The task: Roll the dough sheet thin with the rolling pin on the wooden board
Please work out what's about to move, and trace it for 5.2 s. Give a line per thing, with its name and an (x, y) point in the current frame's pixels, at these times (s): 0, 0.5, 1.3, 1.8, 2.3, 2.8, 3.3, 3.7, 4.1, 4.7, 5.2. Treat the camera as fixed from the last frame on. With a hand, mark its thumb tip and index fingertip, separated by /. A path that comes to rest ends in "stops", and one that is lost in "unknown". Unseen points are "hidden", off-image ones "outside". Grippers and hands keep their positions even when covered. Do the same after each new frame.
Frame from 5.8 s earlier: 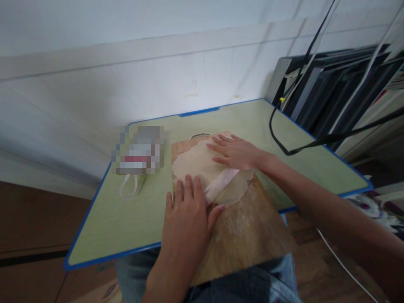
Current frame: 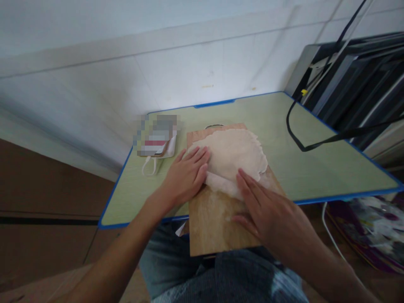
wooden rolling pin: (226, 186) (233, 178) (231, 186) (231, 185) (224, 194) (226, 179) (223, 185) (220, 190) (217, 195) (226, 183) (215, 195)
left hand: (206, 166)/(211, 153) (224, 147)/(225, 140) (216, 153)/(218, 143) (218, 156)/(221, 144) (198, 173)/(204, 158) (215, 146)/(216, 136) (211, 153)/(213, 140) (205, 155)/(210, 145) (195, 163)/(202, 149) (214, 149)/(217, 139) (199, 163)/(205, 151)
right hand: (235, 210)/(238, 180) (236, 211)/(240, 176) (241, 204)/(239, 179) (245, 210)/(240, 181) (242, 210)/(237, 186) (246, 208)/(240, 181) (240, 215)/(235, 188) (240, 219)/(232, 193) (239, 220)/(229, 196) (242, 213)/(236, 179) (232, 230)/(221, 199)

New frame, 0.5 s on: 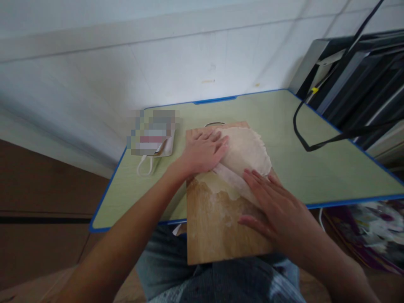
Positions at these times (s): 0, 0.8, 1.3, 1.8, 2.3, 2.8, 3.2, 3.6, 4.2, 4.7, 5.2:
wooden rolling pin: (235, 179) (232, 188) (232, 187) (225, 197) (226, 180) (223, 187) (221, 192) (218, 197) (227, 185) (216, 197) (232, 176)
left hand: (225, 147)/(226, 139) (217, 152)/(219, 142) (219, 156)/(222, 143) (197, 174)/(204, 158) (215, 144)/(217, 135) (211, 153)/(214, 139) (205, 155)/(210, 143) (194, 163)/(202, 148) (214, 148)/(217, 137) (199, 163)/(205, 150) (219, 133)/(220, 132)
right hand: (237, 216)/(242, 178) (243, 208)/(240, 181) (247, 215)/(243, 184) (244, 215)/(239, 188) (249, 212)/(242, 183) (243, 220)/(236, 191) (242, 225)/(234, 196) (242, 226)/(230, 199) (244, 218)/(238, 181) (234, 236)/(222, 203) (249, 197)/(243, 169)

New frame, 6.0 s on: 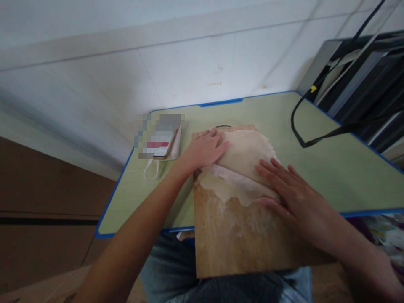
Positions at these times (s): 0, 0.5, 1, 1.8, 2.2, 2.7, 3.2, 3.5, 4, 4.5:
wooden rolling pin: (241, 181) (227, 200) (240, 183) (236, 190) (241, 201) (276, 226) (284, 225) (283, 227) (250, 211) (241, 175)
dough sheet: (239, 165) (239, 165) (239, 165) (239, 165) (239, 165) (233, 165) (235, 166) (230, 156) (236, 165) (237, 163)
left hand: (228, 143)/(224, 137) (212, 170)/(211, 156) (225, 146)/(219, 140) (226, 212)/(219, 181) (205, 170)/(204, 156) (225, 135)/(215, 142) (228, 145)/(222, 147) (217, 146)/(213, 152) (208, 191)/(195, 194) (219, 173)/(215, 166)
right hand: (259, 201)/(255, 171) (244, 240)/(237, 201) (255, 198)/(251, 171) (279, 184)/(254, 177) (282, 168)/(270, 169) (295, 167)/(283, 171) (297, 166)/(287, 170) (296, 166)/(287, 170) (277, 171)/(277, 161) (270, 176)/(271, 167)

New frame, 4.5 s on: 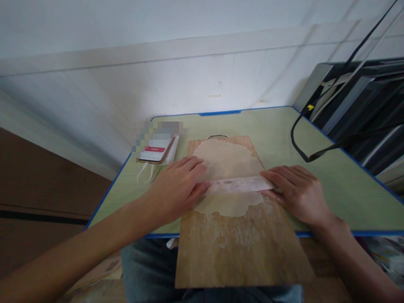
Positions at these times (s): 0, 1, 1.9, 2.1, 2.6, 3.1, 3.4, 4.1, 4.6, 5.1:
wooden rolling pin: (231, 185) (240, 205) (241, 208) (237, 192) (236, 190) (236, 189) (236, 190) (236, 187) (238, 208) (238, 198)
left hand: (209, 182)/(207, 175) (244, 253)/(218, 197) (238, 273)/(224, 205) (226, 208)/(215, 175) (226, 204)/(211, 175) (223, 202)/(211, 171) (222, 194)/(214, 174) (223, 191)/(215, 169) (222, 238)/(217, 200) (220, 212)/(214, 184)
right hand: (259, 188)/(262, 180) (280, 229)/(279, 191) (289, 234)/(283, 194) (267, 197)/(262, 169) (262, 198)/(261, 173) (264, 199)/(261, 173) (261, 203)/(261, 179) (257, 193)/(257, 169) (275, 236)/(269, 199) (263, 212)/(260, 184)

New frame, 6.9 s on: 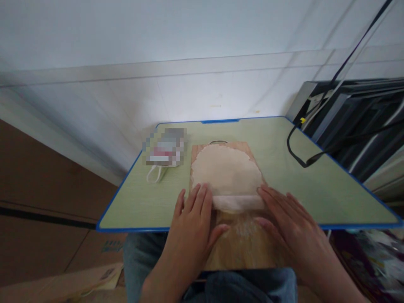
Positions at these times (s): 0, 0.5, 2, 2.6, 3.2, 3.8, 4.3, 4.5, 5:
wooden rolling pin: (237, 203) (243, 221) (231, 190) (235, 212) (232, 196) (235, 211) (240, 227) (240, 231) (237, 201)
left hand: (226, 220)/(213, 190) (225, 288)/(215, 230) (215, 182)/(211, 173) (222, 221)/(211, 194) (214, 188)/(211, 176) (213, 214)/(213, 194) (213, 251)/(213, 217) (220, 254)/(213, 217) (231, 193)/(224, 174)
right hand: (258, 220)/(258, 193) (279, 270)/(277, 222) (241, 188)/(240, 172) (260, 226)/(249, 202) (243, 184)/(240, 170) (252, 207)/(246, 190) (252, 234)/(249, 208) (252, 240)/(249, 211) (244, 209)/(244, 186)

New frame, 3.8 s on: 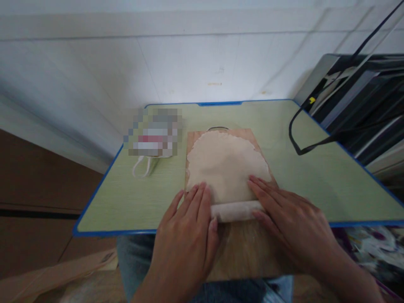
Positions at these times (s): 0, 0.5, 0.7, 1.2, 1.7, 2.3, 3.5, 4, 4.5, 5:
wooden rolling pin: (237, 211) (244, 230) (244, 234) (239, 198) (238, 186) (240, 204) (239, 187) (240, 185) (242, 195) (246, 209)
left hand: (213, 217)/(212, 190) (212, 257)/(212, 218) (220, 259)/(212, 218) (233, 190)/(224, 166) (232, 168)/(233, 155) (243, 222)/(226, 170) (227, 171)/(224, 155) (226, 169)/(224, 151) (227, 181)/(227, 161) (230, 209)/(229, 183)
right hand: (257, 207)/(249, 185) (258, 238)/(253, 206) (258, 245)/(253, 210) (248, 209)/(247, 181) (251, 202)/(250, 176) (249, 216)/(252, 187) (242, 177)/(233, 164) (228, 175)/(218, 163) (227, 188)/(218, 169) (230, 215)/(218, 191)

